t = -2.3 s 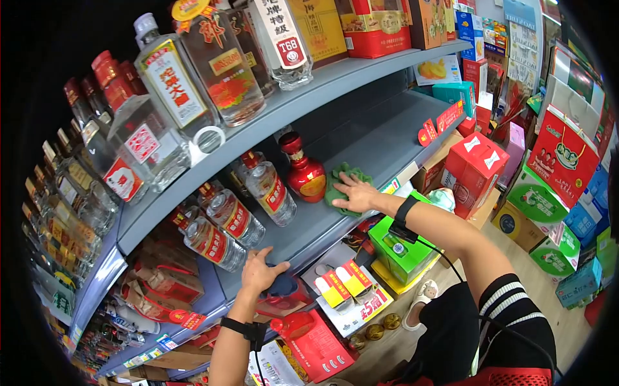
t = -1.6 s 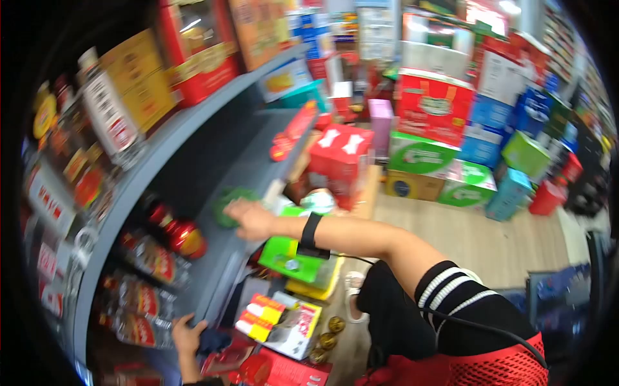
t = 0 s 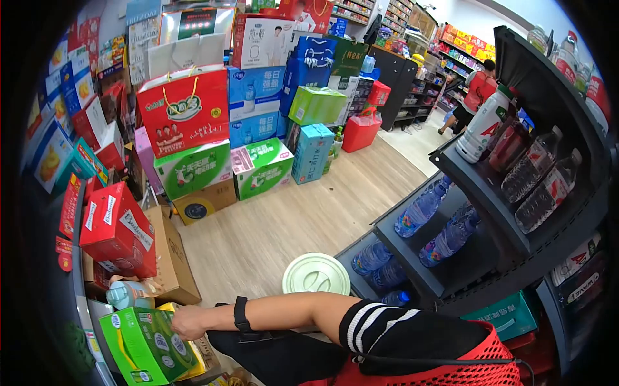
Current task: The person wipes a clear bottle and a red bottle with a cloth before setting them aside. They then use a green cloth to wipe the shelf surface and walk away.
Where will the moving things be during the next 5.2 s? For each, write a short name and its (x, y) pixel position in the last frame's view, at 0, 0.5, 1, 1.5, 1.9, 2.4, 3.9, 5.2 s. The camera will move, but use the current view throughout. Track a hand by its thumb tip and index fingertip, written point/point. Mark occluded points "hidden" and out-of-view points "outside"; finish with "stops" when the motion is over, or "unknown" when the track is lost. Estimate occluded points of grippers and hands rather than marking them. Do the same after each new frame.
green cloth: hidden hidden hidden hidden hidden (60, 269) (51, 259) (60, 230)

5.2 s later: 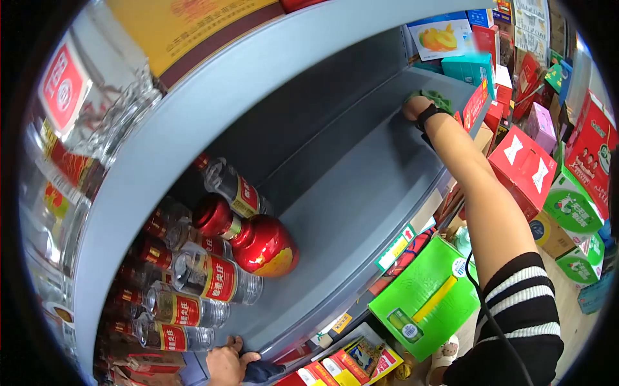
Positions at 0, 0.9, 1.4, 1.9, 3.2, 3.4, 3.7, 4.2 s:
green cloth: (432, 102) (410, 149) (380, 220) (412, 163) hidden hidden (419, 166) (419, 166)
dark blue cloth: (261, 371) (261, 371) (261, 370) (260, 371) (266, 367) (266, 368) (266, 370) outside
left hand: (260, 358)/(235, 340) (259, 357)/(240, 347) (258, 356)/(239, 345) (261, 357)/(238, 347) (258, 350)/(239, 334) (259, 350)/(240, 333) (258, 353)/(239, 333) outside
right hand: (409, 113)/(408, 111) (411, 171)/(400, 165) (354, 253)/(351, 245) (393, 178)/(391, 172) outside unknown

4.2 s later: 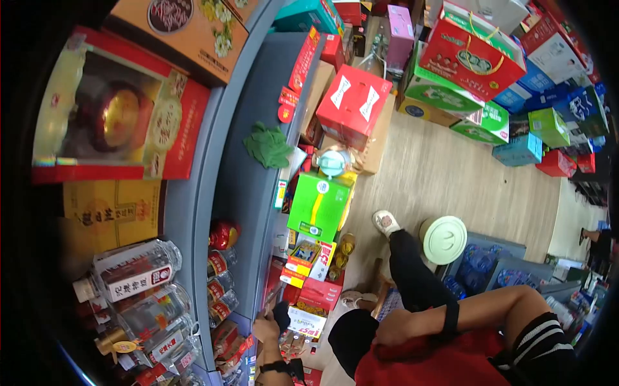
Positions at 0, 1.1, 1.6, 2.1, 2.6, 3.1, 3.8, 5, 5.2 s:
green cloth: (268, 146) (268, 146) (268, 146) (268, 146) (263, 151) (228, 155) (227, 88) (236, 57) (243, 44)
dark blue cloth: (281, 316) (344, 295) (383, 212) (395, 197) (352, 184) (299, 175) (290, 200) hidden hidden
left hand: (271, 311)/(266, 310) (330, 286)/(326, 294) (365, 201)/(365, 214) (375, 195)/(377, 202) (338, 187)/(342, 192) (280, 185)/(270, 186) (269, 182)/(266, 186) (277, 181)/(267, 185) (277, 179)/(266, 185)
right hand: (377, 345)/(385, 340) (416, 279)/(429, 268) (478, 152)/(471, 147) (358, 121)/(360, 120) (267, 164)/(251, 162) (236, 181)/(225, 184) (229, 89)/(218, 98) (238, 62)/(228, 70) (247, 45)/(235, 52)

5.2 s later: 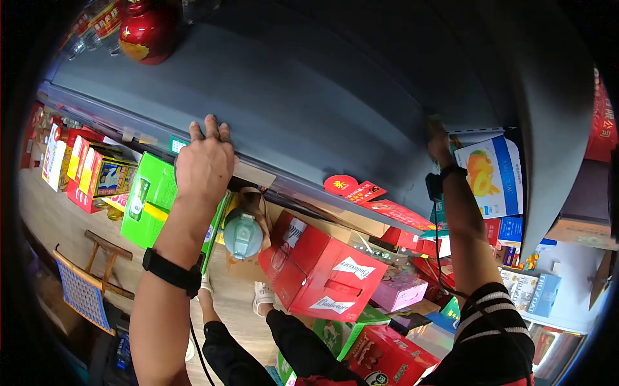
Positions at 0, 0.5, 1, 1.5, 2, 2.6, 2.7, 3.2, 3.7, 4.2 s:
green cloth: (433, 127) (427, 165) (288, 54) (393, 169) (375, 162) (239, 108) (215, 105) (259, 127) (388, 196) (420, 210)
dark blue cloth: hidden (184, 176) (185, 175) (183, 178) (185, 177) (174, 238) (172, 251) (173, 323) (212, 344) (215, 345)
small red promo tag with round top: (353, 188) (353, 188) (353, 188) (353, 188) (353, 188) (241, 185) (233, 182) (197, 290) (229, 322) (218, 334)
left hand: (226, 154)/(220, 128) (230, 156)/(220, 123) (224, 149)/(224, 125) (233, 158)/(221, 124) (234, 157)/(222, 124) (216, 159)/(221, 151) (204, 165)/(212, 157) (162, 312)/(159, 307) (206, 343)/(204, 339) (208, 349)/(206, 346)
right hand: (434, 134)/(431, 118) (426, 166)/(425, 159) (245, 68)/(251, 48) (406, 167)/(395, 142) (374, 162)/(371, 137) (223, 100)/(213, 68) (188, 103)/(184, 74) (248, 158)/(240, 132) (393, 208)/(392, 189) (419, 211)/(419, 200)

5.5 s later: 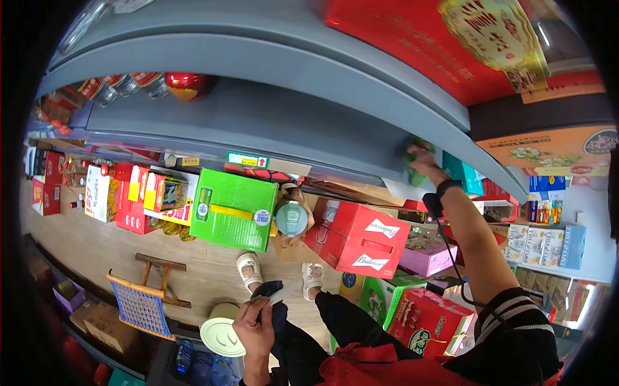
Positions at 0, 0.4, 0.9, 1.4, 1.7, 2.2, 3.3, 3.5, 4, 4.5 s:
green cloth: (417, 161) (324, 122) (274, 71) (387, 86) (428, 118) (414, 162) (306, 149) (334, 159) (409, 207) (417, 271)
dark blue cloth: (272, 301) (257, 301) (253, 283) (275, 268) (279, 275) (273, 288) (244, 328) (249, 300) (282, 254) (339, 147)
small red promo tag with round top: (273, 297) (279, 286) (276, 277) (297, 269) (304, 274) (298, 286) (251, 318) (253, 282) (292, 207) hidden
left hand: (267, 305)/(266, 300) (256, 304)/(253, 299) (255, 289)/(252, 285) (279, 277)/(275, 273) (284, 283)/(281, 280) (279, 298)/(274, 294) (240, 327)/(238, 322) (246, 292)/(241, 287) (268, 229)/(270, 222) (372, 166)/(367, 163)
right hand: (407, 162)/(407, 154) (328, 149)/(305, 134) (260, 72)/(252, 57) (384, 84)/(383, 70) (417, 101)/(418, 97) (402, 141)/(404, 145) (308, 176)/(295, 168) (336, 177)/(325, 168) (434, 194)/(411, 184) (425, 249)/(420, 246)

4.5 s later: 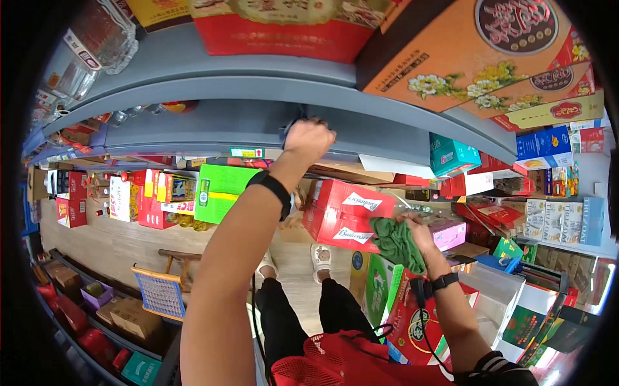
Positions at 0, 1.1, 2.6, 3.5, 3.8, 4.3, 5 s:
green cloth: (397, 242) (407, 179) (282, 112) (408, 137) (421, 138) (431, 137) (362, 243)
dark blue cloth: (293, 128) (324, 130) (284, 241) (289, 269) (291, 276) (294, 285) (358, 283)
small red promo tag with round top: hidden (339, 147) (323, 140) stops
long red promo card: (395, 166) (381, 152) hidden (396, 156) stops
left hand: (326, 140)/(323, 139) (329, 143)/(336, 138) (278, 231)/(275, 227) (283, 265)/(280, 262) (285, 271)/(283, 268) (291, 280)/(288, 277) (368, 270)/(357, 252)
right hand: (402, 218)/(398, 216) (398, 159)/(399, 140) (274, 106)/(271, 92) (412, 144)/(403, 133) (416, 140)/(413, 133) (437, 145)/(432, 134) (360, 246)/(355, 222)

